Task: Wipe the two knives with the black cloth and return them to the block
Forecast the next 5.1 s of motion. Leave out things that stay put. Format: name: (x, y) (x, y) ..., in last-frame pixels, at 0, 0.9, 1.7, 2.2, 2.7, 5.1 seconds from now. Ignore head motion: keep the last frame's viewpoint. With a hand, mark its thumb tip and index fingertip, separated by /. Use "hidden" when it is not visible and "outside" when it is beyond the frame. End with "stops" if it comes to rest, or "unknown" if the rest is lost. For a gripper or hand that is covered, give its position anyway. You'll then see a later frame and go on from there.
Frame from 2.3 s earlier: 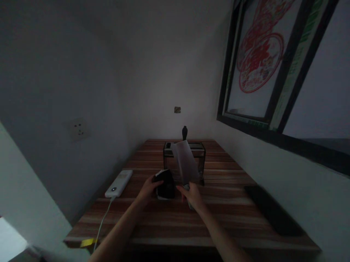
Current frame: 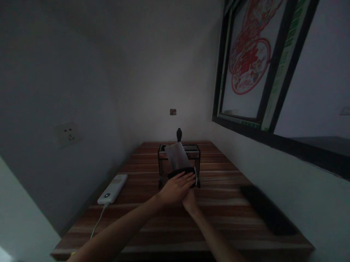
black cloth: (182, 174) (171, 146) (173, 150) (183, 176) (182, 173) (181, 172)
left hand: (189, 189)/(196, 182) (178, 155)/(183, 147) (179, 161)/(185, 153) (188, 190)/(196, 183) (187, 187)/(194, 180) (186, 187)/(193, 178)

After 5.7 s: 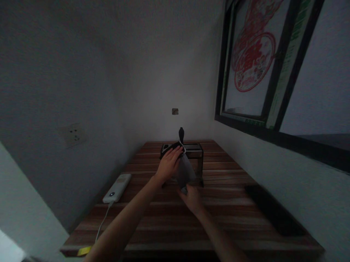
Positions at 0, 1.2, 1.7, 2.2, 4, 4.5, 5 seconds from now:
black cloth: (173, 149) (181, 164) (186, 177) (181, 167) (186, 176) (185, 176) (181, 165)
left hand: (179, 159)/(184, 151) (187, 177)/(193, 167) (191, 193)/(200, 182) (188, 180)/(194, 169) (190, 190)/(199, 181) (190, 191)/(199, 182) (187, 177)/(193, 167)
right hand: (179, 189)/(183, 192) (180, 192)/(181, 188) (185, 190)/(181, 182) (181, 190)/(180, 185) unknown

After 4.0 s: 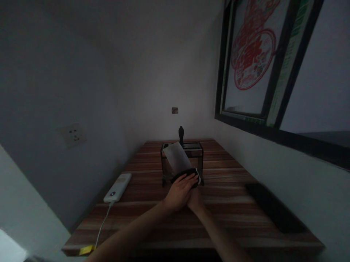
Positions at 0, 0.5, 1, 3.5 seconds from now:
black cloth: (186, 175) (185, 175) (181, 164) (185, 172)
left hand: (190, 189)/(199, 180) (190, 189)/(199, 180) (187, 176)/(194, 166) (191, 186)/(198, 177)

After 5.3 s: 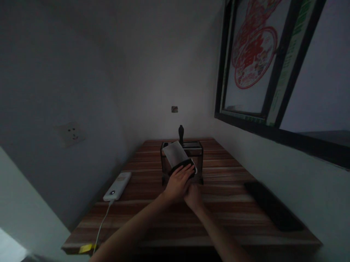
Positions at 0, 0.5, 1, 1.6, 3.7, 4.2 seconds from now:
black cloth: (183, 166) (186, 174) (182, 165) (170, 143) (181, 162) (173, 146)
left hand: (190, 180)/(196, 172) (190, 189)/(199, 180) (188, 179)/(195, 170) (177, 150)/(180, 141) (187, 175)/(193, 165) (178, 155)/(182, 145)

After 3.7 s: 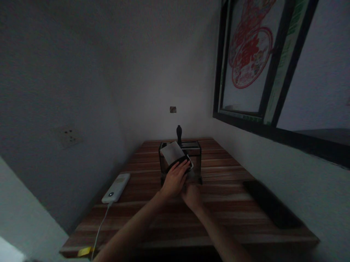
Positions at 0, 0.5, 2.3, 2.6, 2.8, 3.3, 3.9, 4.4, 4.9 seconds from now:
black cloth: (180, 162) (171, 146) (184, 171) (180, 163) (175, 154) (169, 144) (178, 160) (186, 175) (183, 169)
left hand: (186, 175)/(192, 165) (177, 155)/(180, 145) (189, 186)/(197, 176) (186, 175)/(192, 165) (181, 163)/(186, 153) (175, 149)/(176, 139) (185, 170)/(190, 161) (191, 189)/(200, 179) (189, 182)/(196, 172)

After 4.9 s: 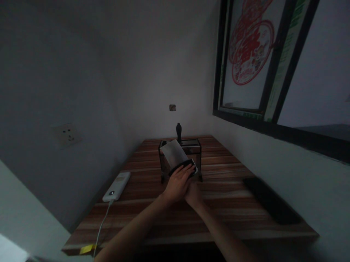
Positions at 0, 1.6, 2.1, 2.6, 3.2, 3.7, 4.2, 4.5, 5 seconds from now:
black cloth: (183, 167) (183, 166) (186, 172) (181, 163) (167, 144) (155, 159) (170, 182) (169, 184) (173, 184)
left hand: (189, 180)/(196, 170) (189, 180)/(196, 170) (190, 187)/(199, 178) (186, 176)/(193, 167) (168, 145)/(170, 137) (151, 155)/(152, 150) (167, 172)/(168, 166) stops

